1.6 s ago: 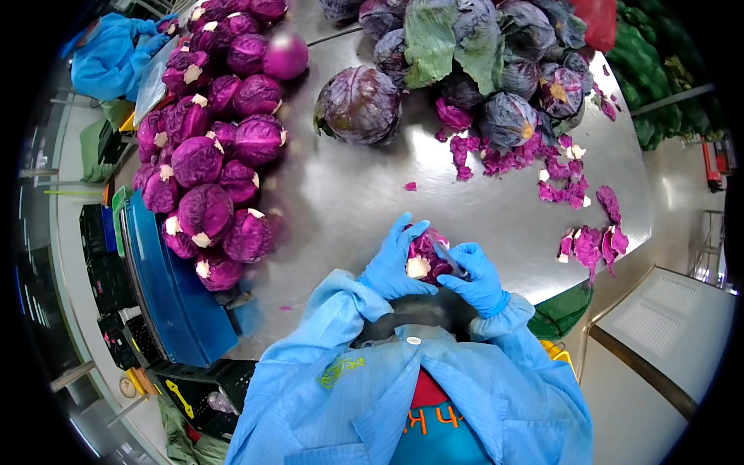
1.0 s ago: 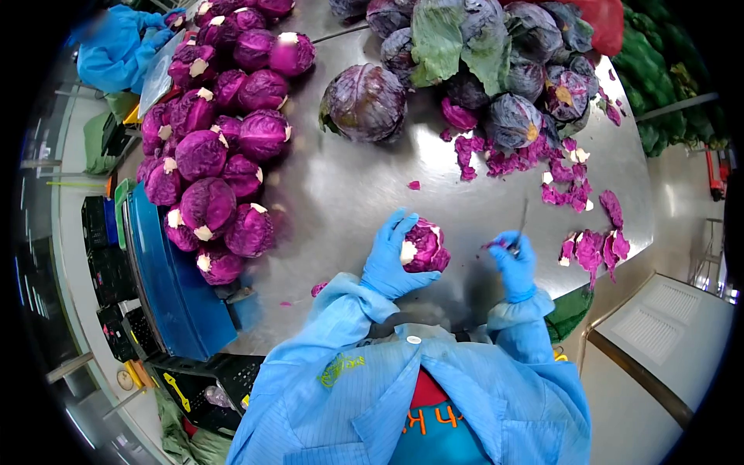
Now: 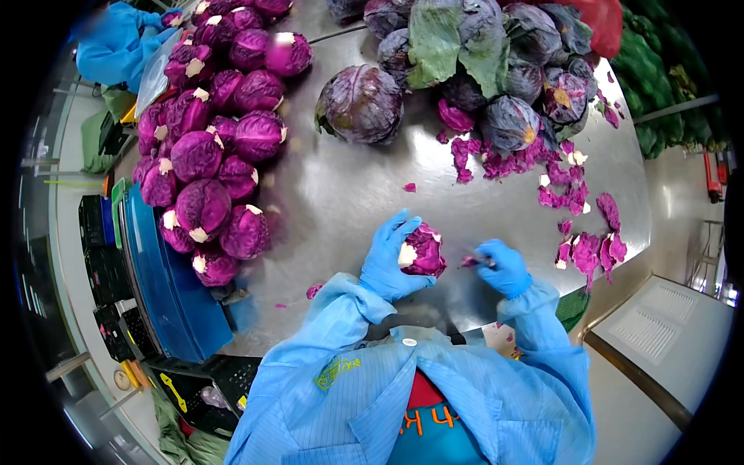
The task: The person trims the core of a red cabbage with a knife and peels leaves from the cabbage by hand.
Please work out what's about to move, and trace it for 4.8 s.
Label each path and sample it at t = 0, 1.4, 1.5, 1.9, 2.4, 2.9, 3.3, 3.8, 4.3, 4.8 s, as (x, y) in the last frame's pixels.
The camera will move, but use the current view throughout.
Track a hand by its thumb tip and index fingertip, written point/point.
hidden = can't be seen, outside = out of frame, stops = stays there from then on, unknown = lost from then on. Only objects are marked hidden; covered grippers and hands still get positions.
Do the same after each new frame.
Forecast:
small trimmed red cabbage: (421, 250) (417, 256) (418, 255) (425, 259) (388, 262) (393, 261) (397, 265) (385, 263) (399, 263) (404, 267)
wooden-handled knife: (486, 260) (458, 241) (448, 235) (454, 250) hidden hidden hidden hidden (453, 274) hidden
left hand: (431, 279)/(419, 220) (426, 291)/(410, 238) (428, 290)/(415, 238) (432, 293)/(432, 247) (395, 300)/(368, 249) (403, 281)/(363, 234) (405, 286)/(373, 234) (373, 270)/(375, 245) (393, 256)/(396, 242) (407, 277)/(392, 240)
right hand: (479, 266)/(474, 253) (435, 246)/(442, 226) (428, 239)/(428, 225) (439, 249)/(442, 230) (508, 223)/(520, 208) (413, 241)/(419, 247) (423, 250)/(426, 253) (480, 240)/(481, 224) (431, 296)/(441, 277) (465, 245)/(471, 221)

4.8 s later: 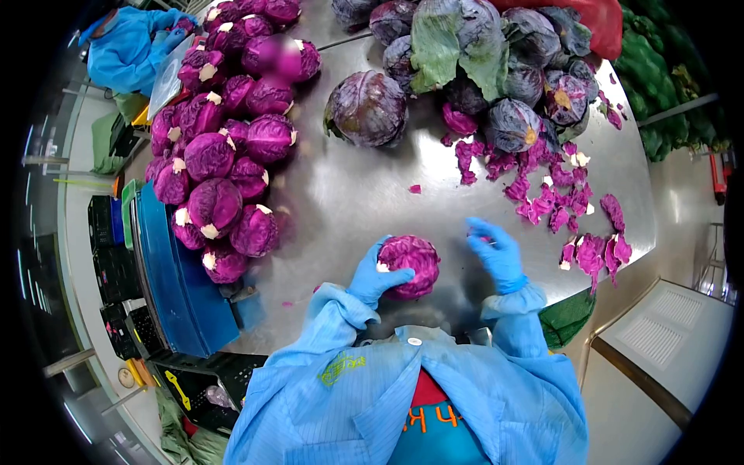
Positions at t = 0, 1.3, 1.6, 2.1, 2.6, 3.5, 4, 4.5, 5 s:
small trimmed red cabbage: (408, 265) (406, 291) (413, 296) (420, 281) (427, 279) (389, 289) (402, 274) (386, 256) (351, 253)
wooden-handled knife: hidden (414, 258) (432, 268) (438, 267) (443, 266) (528, 276) (559, 278) (471, 256) (471, 257)
left hand: (411, 274)/(397, 239) (404, 315)/(399, 257) (410, 322)/(417, 268) (415, 305)/(419, 250) (430, 304)/(426, 248) (383, 283)/(388, 268) (412, 304)/(372, 245) (373, 260)/(372, 237) (324, 253)/(370, 236)
right hand: (468, 244)/(474, 220) (417, 277)/(406, 257) (432, 286)/(426, 270) (505, 228)/(512, 211) (437, 289)/(437, 272) (417, 262)/(412, 243) (558, 262)/(570, 256) (460, 262)/(461, 242) (460, 259)/(458, 244)

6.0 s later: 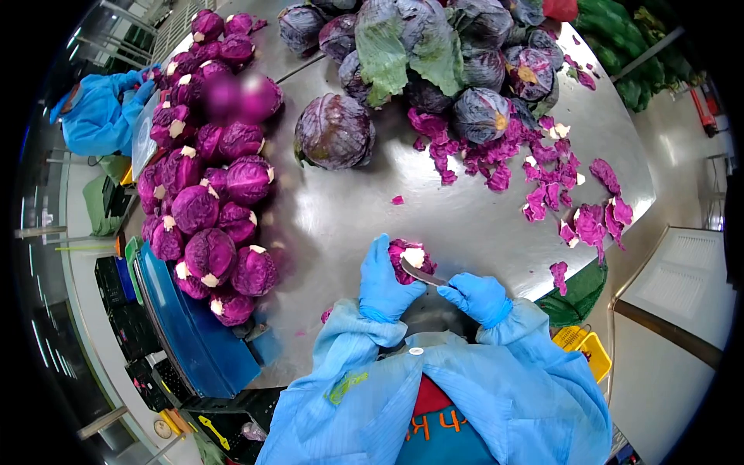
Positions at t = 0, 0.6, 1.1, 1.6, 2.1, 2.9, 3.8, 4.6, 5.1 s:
small trimmed red cabbage: (410, 260) (409, 258) (404, 274) (404, 272) (405, 270) (409, 270) (415, 258) (397, 281) (395, 278)
wooden-handled knife: (435, 280) (430, 263) (424, 270) (418, 276) (414, 266) (427, 267) (413, 245) (411, 287) (408, 290)
left hand: (423, 281)/(383, 239) (429, 280)/(385, 236) (419, 294)/(376, 251) (419, 295)/(375, 250) (425, 291)/(377, 250) (426, 291)/(381, 251) (432, 274)/(402, 244) (417, 308)/(377, 259) (412, 302)/(383, 252)
right hand: (440, 294)/(452, 290) (434, 274)/(445, 273) (445, 262)/(451, 277) (422, 285)/(437, 284) (419, 273)/(434, 278) (425, 280)/(439, 272) (423, 274)/(423, 263) (412, 289)/(393, 272) (417, 289)/(406, 278)

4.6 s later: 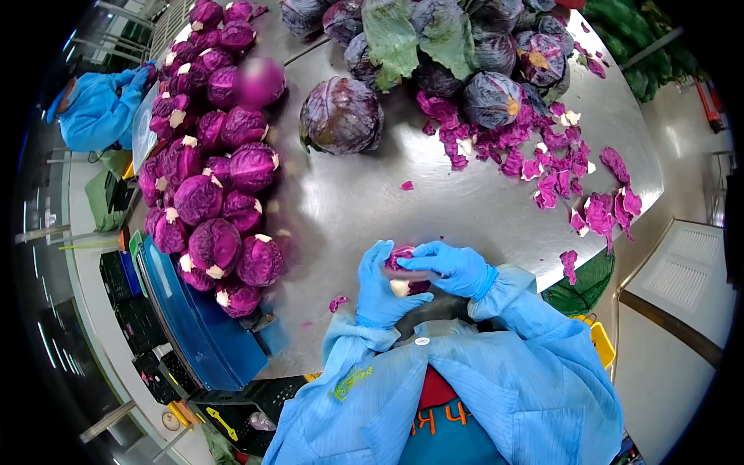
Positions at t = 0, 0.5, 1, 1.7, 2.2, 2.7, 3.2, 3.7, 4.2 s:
small trimmed red cabbage: (408, 270) (406, 266) (408, 264) (407, 264) (409, 263) (403, 269) (408, 274) (406, 278) (366, 276)
wooden-handled knife: (423, 276) (420, 278) (457, 256) (424, 269) (439, 258) (430, 248) (421, 238) (407, 248) (438, 228)
left hand: (429, 297)/(387, 247) (423, 291)/(394, 240) (423, 284)/(389, 239) (424, 282)/(389, 239) (426, 279)/(388, 238) (419, 288)/(384, 244) (421, 295)/(391, 247) (417, 300)/(387, 252) (359, 286)/(348, 246)
right hand: (424, 278)/(405, 260) (429, 277)/(417, 266) (443, 262)/(432, 240) (430, 268)/(407, 255) (436, 266)/(429, 250) (489, 197)/(503, 173) (414, 259)/(406, 245) (421, 256)/(414, 245) (421, 239)/(415, 221)

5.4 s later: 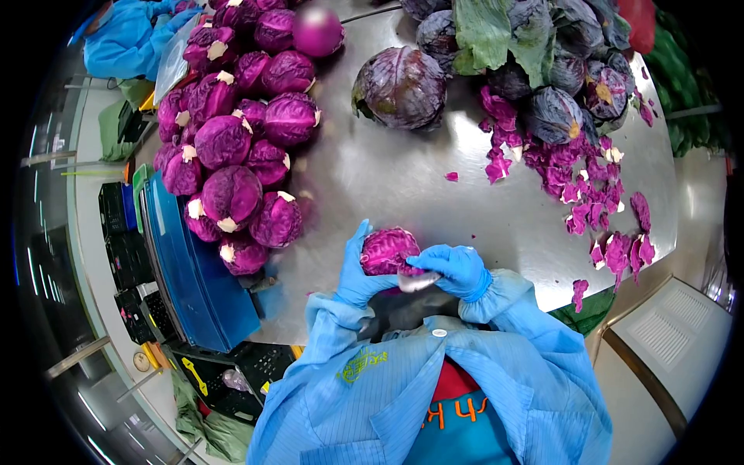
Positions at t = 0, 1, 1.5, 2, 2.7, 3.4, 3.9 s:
small trimmed red cabbage: (391, 255) (400, 249) (410, 256) (443, 271) (417, 275) (421, 271) (438, 280)
wooden-handled knife: (425, 278) (456, 256) (491, 249) (561, 177) (451, 248) (449, 247) (526, 200)
torn purple cabbage leaf: hidden (409, 263) (454, 238) (514, 174) (512, 181) hidden hidden
left hand: (401, 279)/(367, 225) (404, 256)/(383, 223) (408, 262)/(395, 227) (445, 311)/(426, 223) (421, 287)/(414, 255) (417, 284)/(413, 243) (435, 304)/(434, 250)
right hand: (424, 274)/(410, 259) (429, 266)/(430, 228) (470, 240)/(471, 230) (528, 180)/(531, 179) (455, 271)/(448, 250) (446, 279)/(436, 242) (508, 191)/(511, 171)

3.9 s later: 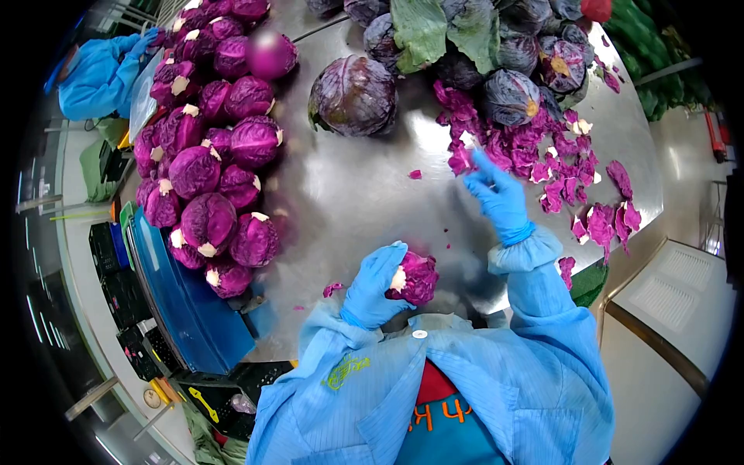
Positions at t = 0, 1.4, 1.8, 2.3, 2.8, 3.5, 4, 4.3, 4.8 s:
small trimmed red cabbage: (412, 278) (408, 275) (405, 275) (429, 296) (424, 312) (423, 312) (424, 312) (422, 315) (418, 314)
wooden-handled knife: (491, 186) (458, 257) (477, 213) (484, 209) stops
left hand: (413, 302)/(403, 249) (411, 296)/(394, 240) (411, 304)/(386, 246) (434, 323)/(404, 264) (405, 321)/(407, 291) (404, 307)/(412, 292) (412, 316)/(413, 284) (405, 316)/(404, 294) (401, 318)/(399, 274)
right hand: (469, 179)/(470, 159) (433, 268)/(429, 238) (482, 223)/(480, 193) (439, 296)/(420, 266) (429, 302)/(415, 284) (423, 299)/(411, 283) (426, 298)/(416, 284) (419, 299)/(409, 287) (416, 300)/(409, 288)

